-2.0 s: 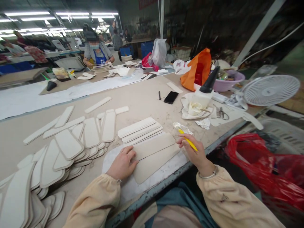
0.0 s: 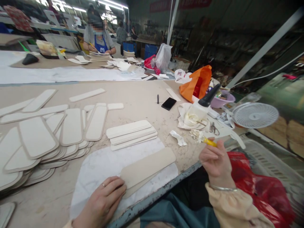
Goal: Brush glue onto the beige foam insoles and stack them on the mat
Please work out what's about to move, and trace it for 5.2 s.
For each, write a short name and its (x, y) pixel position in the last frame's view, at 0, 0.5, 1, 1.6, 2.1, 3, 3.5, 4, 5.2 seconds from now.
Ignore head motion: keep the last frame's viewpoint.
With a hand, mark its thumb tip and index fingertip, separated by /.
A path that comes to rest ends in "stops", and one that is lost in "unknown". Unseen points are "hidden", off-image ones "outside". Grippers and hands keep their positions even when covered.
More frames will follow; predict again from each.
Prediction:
yellow glue brush: (207, 141) (218, 117) (203, 117) (216, 129) (160, 168) (182, 156) (150, 175) (182, 158) (187, 164)
right hand: (220, 141)/(214, 140) (223, 111)/(213, 115) (204, 110)/(199, 115) (232, 127)/(228, 128) (171, 163)/(160, 168) (180, 152)/(181, 162) (152, 174)/(147, 174) (181, 157)/(178, 157) (185, 161)/(182, 167)

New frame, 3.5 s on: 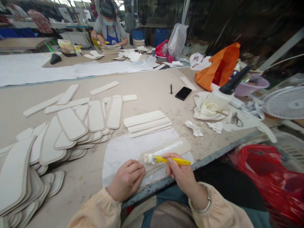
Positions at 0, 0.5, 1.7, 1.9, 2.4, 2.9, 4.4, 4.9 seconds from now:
yellow glue brush: (167, 160) (199, 147) (204, 152) (209, 150) (175, 163) (169, 160) (208, 152) (217, 151)
right hand: (169, 159)/(164, 158) (198, 145)/(194, 145) (203, 149)/(199, 155) (208, 148)/(204, 153) (175, 161)/(170, 160) (169, 160)/(166, 159) (205, 149)/(201, 157) (216, 147)/(209, 153)

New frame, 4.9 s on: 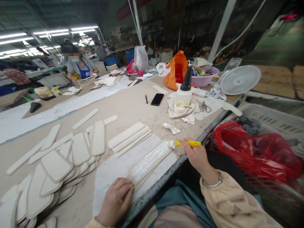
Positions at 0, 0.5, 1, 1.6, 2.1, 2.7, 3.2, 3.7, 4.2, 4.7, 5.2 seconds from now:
yellow glue brush: (185, 144) (191, 141) (188, 140) (192, 140) (188, 138) (176, 139) (172, 140) (170, 141) (170, 142) (170, 141) (153, 161)
white foam insert: (126, 135) (126, 135) (126, 132) (112, 137) (126, 150) (153, 165) (152, 159) (150, 162) stops
left hand: (131, 189)/(136, 188) (114, 151)/(115, 148) (116, 141)/(113, 140) (100, 141)/(100, 142) (113, 158)/(116, 158) (136, 172)/(139, 177) (121, 183)/(124, 179) (127, 190)/(134, 181) (128, 187)/(135, 181) stops
right hand: (183, 141)/(181, 148) (191, 139)/(187, 138) (190, 137)/(185, 137) (192, 137)/(187, 137) (185, 142)/(183, 139) (167, 149)/(175, 142) (163, 148)/(171, 141) (162, 148)/(168, 142) (165, 147)/(167, 143) (168, 144)/(166, 142) (151, 173)/(152, 168)

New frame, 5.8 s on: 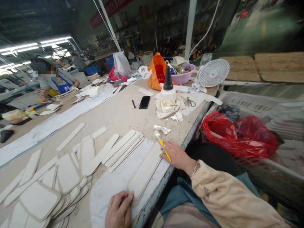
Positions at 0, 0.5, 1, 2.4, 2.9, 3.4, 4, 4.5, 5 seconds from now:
yellow glue brush: (163, 146) (166, 145) (172, 142) (180, 138) (177, 139) (176, 139) (174, 144) (174, 147) (170, 152)
beige foam insole: (147, 172) (152, 168) (156, 165) (176, 187) (178, 183) (176, 184) (174, 191) (160, 199) (32, 217)
white foam insert: (146, 170) (151, 165) (154, 163) (175, 185) (177, 181) (175, 182) (174, 189) (159, 196) (31, 215)
left hand: (127, 201)/(133, 194) (141, 173)/(137, 164) (145, 173)/(139, 168) (168, 189)/(167, 181) (184, 216)/(181, 204) (183, 217)/(178, 204) (171, 189)/(172, 183) (158, 191)/(161, 186) (21, 201)/(29, 198)
right hand: (161, 155)/(161, 151) (164, 153)/(163, 149) (169, 148)/(167, 145) (170, 147)/(177, 141) (168, 146)/(175, 141) (167, 147)/(174, 142) (164, 152)/(173, 147) (164, 156)/(172, 149) unknown

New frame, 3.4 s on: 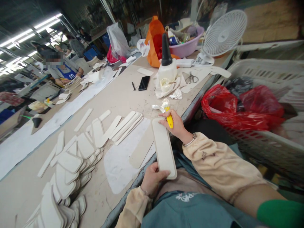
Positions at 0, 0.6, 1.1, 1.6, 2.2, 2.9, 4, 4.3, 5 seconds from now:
yellow glue brush: (168, 115) (165, 119) (164, 121) (162, 126) (159, 131) (139, 147) (144, 146) (158, 126) (141, 160)
beige foam insole: (164, 149) (163, 153) (156, 154) (72, 167) (66, 166) stops
white foam insert: (164, 148) (164, 151) (157, 152) (70, 166) (65, 165) stops
left hand: (171, 172)/(169, 165) (161, 154)/(164, 150) (149, 154)/(153, 152) (56, 160)/(61, 159) (125, 172)/(128, 166) (135, 173)/(137, 167) stops
right hand: (159, 122)/(167, 117) (156, 126)/(165, 122) (155, 129)/(164, 123) unknown

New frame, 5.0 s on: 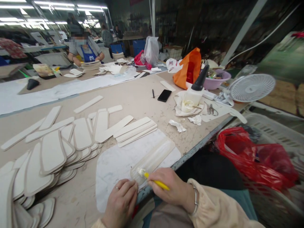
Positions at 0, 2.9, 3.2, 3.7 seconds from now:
yellow glue brush: (153, 179) (197, 107) stops
left hand: (136, 191)/(142, 185) (130, 185)/(136, 181) (107, 149)/(108, 142) (103, 140)/(104, 141)
right hand: (151, 182)/(148, 183) (197, 106)/(206, 101) (199, 108)/(201, 108) (196, 104)/(204, 100)

